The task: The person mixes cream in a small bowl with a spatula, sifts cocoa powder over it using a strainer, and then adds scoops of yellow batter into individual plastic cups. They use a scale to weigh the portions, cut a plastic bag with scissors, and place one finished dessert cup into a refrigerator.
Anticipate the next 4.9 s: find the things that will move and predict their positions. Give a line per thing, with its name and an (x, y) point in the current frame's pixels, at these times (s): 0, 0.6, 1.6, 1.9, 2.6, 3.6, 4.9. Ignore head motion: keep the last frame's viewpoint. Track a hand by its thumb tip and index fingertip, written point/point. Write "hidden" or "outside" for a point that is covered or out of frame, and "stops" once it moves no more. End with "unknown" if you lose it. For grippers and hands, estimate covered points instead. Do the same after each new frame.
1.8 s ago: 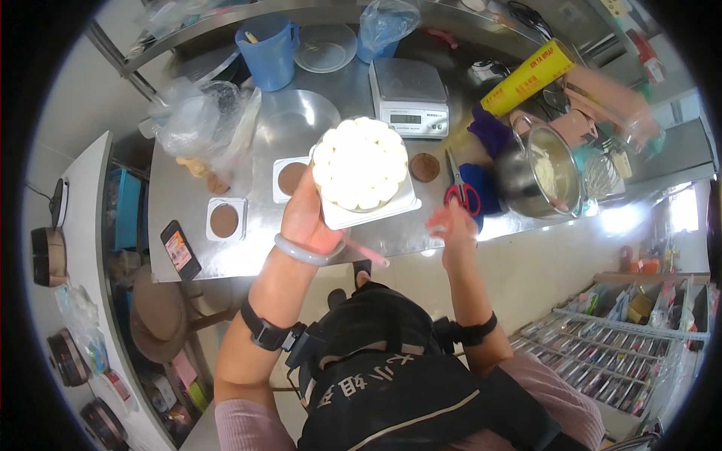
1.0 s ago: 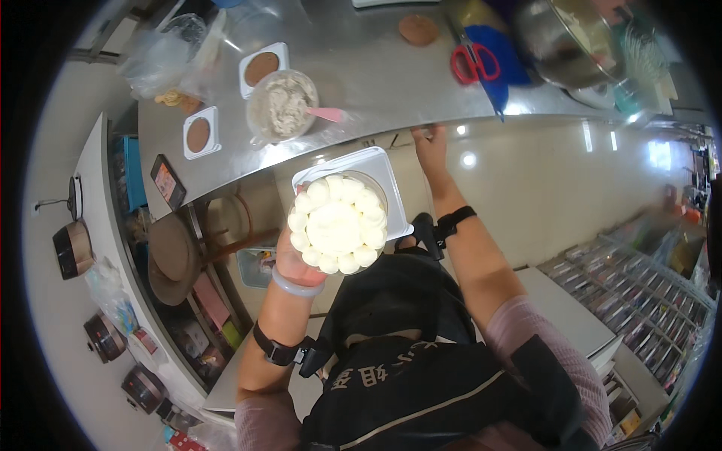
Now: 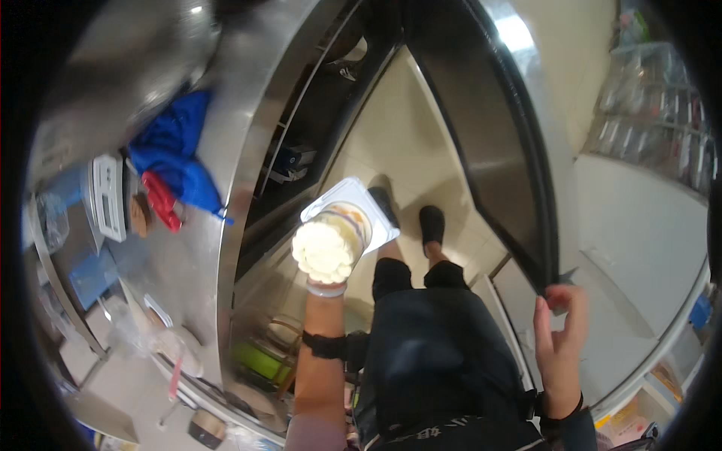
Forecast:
cream-topped mini cake on white tray: (338, 235) (309, 174) (255, 147) (252, 136) hidden hidden hidden
steel refrigerator door: (491, 135) (510, 122) (510, 122) (510, 122) (508, 117) hidden hidden
left hand: (329, 232)/(322, 213) (289, 180)/(304, 162) (252, 167)/(270, 152) (257, 160)/(276, 141) (340, 249)/(349, 234) (200, 353)/(195, 341) (182, 319)/(190, 312)
right hand: (536, 307)/(552, 289) (345, 168)/(344, 157) (285, 144)/(288, 132) (316, 148)/(326, 130) (574, 236)/(598, 230) (147, 343)/(165, 339) (114, 298)/(111, 279)

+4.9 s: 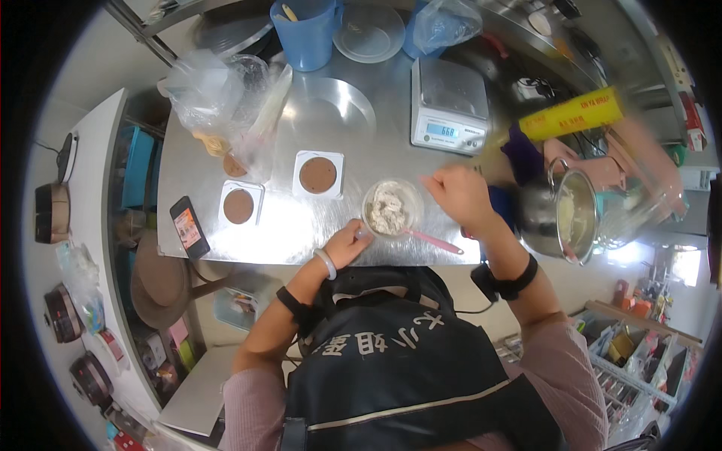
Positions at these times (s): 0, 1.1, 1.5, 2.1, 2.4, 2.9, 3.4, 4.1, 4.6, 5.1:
left hand: (371, 236)/(363, 233) (347, 207)/(351, 200) (403, 284)/(399, 274) (452, 340)/(457, 332) (460, 349)/(463, 344) (456, 354)/(458, 349) (447, 355)/(449, 351) (313, 219)/(315, 206) (315, 196)/(321, 147) (286, 116)/(271, 87)
right hand: (420, 187)/(432, 183) (506, 329)/(498, 336) (503, 442)/(496, 439) (510, 445)/(503, 444) (507, 445)/(501, 444) (505, 446)/(502, 445) (502, 440)/(502, 439) (342, 268)/(352, 239) (347, 179)/(367, 151) (378, 131)/(401, 104)

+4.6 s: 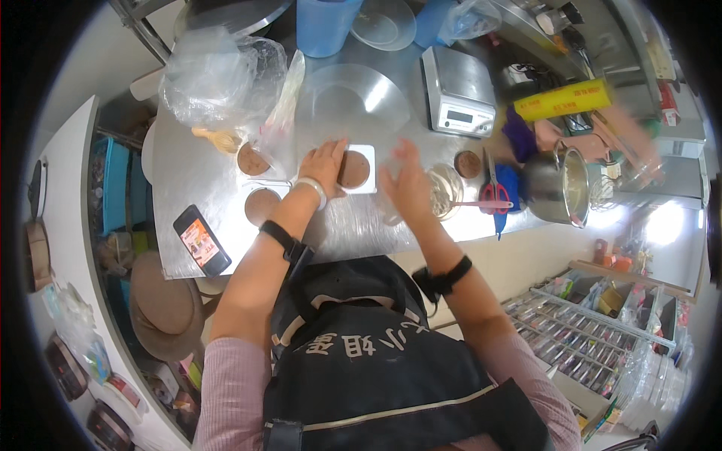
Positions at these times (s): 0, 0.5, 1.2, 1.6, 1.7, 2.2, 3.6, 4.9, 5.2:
white square tray with chocolate sponge round: (352, 169) (348, 185) stops
clear plastic cake collar strip: (355, 99) (356, 100) (351, 144) (295, 183) (290, 159) (329, 187) (343, 180) (342, 191) (342, 196)
left hand: (340, 191)/(342, 139) (310, 108)/(295, 76) (319, 181)/(332, 120) (296, 204)/(281, 145) (261, 181)/(256, 143) (282, 203)/(278, 173) (331, 191)/(318, 153) (325, 198)/(328, 172) (335, 180)/(336, 176)
right hand: (383, 171)/(403, 141) (413, 122)/(436, 96) (410, 146)/(407, 131) (318, 160)/(315, 114) (322, 182)/(344, 129) (379, 184)/(412, 177) (372, 172)/(380, 150) (356, 182)/(357, 156) (355, 188)/(355, 161)

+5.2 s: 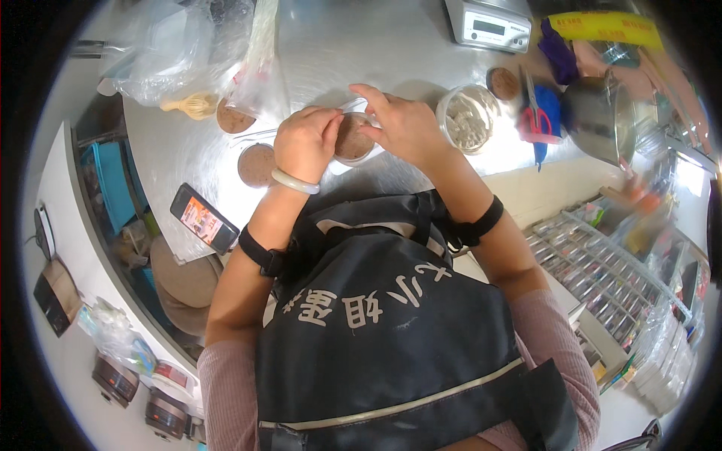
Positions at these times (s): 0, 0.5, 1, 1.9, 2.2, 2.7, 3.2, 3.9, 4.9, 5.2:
clear plastic cake collar strip: (351, 133) (357, 135) (355, 116) (352, 116) (353, 118) (352, 118) (356, 120) (353, 122) stops
left hand: (338, 118)/(338, 112) (355, 181)/(333, 111) (343, 126)/(332, 106) (342, 146)/(320, 99) (344, 116)/(336, 93) (337, 104)/(338, 96) (336, 104)/(334, 97) (340, 135)/(324, 116) (339, 110)/(338, 104) (336, 112)/(335, 107)
right hand: (365, 122)/(360, 90) (379, 128)/(372, 101) (381, 115)/(387, 76) (381, 102)/(357, 70) (372, 107)/(356, 68) (366, 112)/(366, 66) (379, 105)/(382, 72) (372, 98)/(363, 72) (367, 107)/(360, 76) (377, 120)/(390, 76)

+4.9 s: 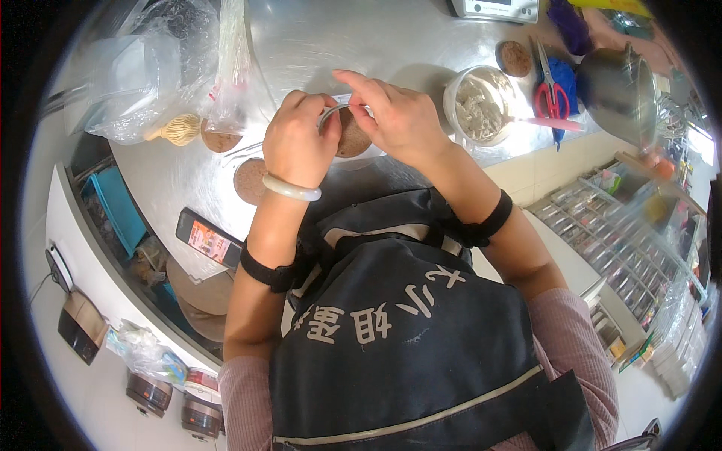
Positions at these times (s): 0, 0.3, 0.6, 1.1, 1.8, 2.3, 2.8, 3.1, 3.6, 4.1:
clear plastic cake collar strip: (346, 129) (350, 128) (353, 130) (352, 132) (350, 123) (349, 117) (344, 108) (345, 105) (347, 110) (350, 119)
left hand: (330, 113)/(328, 106) (327, 116)/(325, 110) (326, 121)/(327, 113) (325, 122)/(327, 111) (338, 129)/(341, 114) (342, 137)/(341, 127) (343, 148)/(343, 135) (343, 148)/(344, 135) (344, 141)/(341, 138) (346, 146)/(344, 144)
right hand: (362, 106)/(347, 74) (375, 120)/(383, 69) (380, 118)/(378, 75) (368, 136)/(382, 79) (363, 114)/(351, 80) (379, 92)/(380, 90) (366, 125)/(363, 129) (364, 129)/(365, 131) (355, 130)/(359, 133) (357, 143)/(377, 140)

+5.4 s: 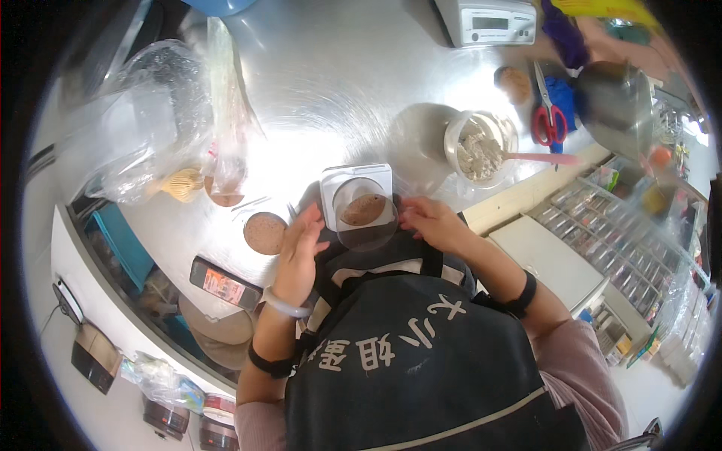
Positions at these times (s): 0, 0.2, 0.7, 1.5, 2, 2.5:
white square tray with chocolate sponge round: (359, 202) (355, 176) (355, 94) stops
white square tray with chocolate sponge round: (266, 232) (266, 232) (266, 232) (313, 206) (329, 210) (329, 210)
clear plastic cake collar strip: (364, 215) (358, 181) (358, 89) stops
left hand: (313, 223)/(318, 206) (304, 195)/(320, 191) (296, 171)/(296, 155) (308, 230)/(291, 204) (300, 198)/(294, 193) (283, 178)/(277, 176)
right hand: (405, 213)/(401, 202) (389, 191)/(388, 178) (379, 139)/(390, 114) (340, 199)/(335, 181) (428, 225)/(426, 207) (502, 258)/(502, 248)

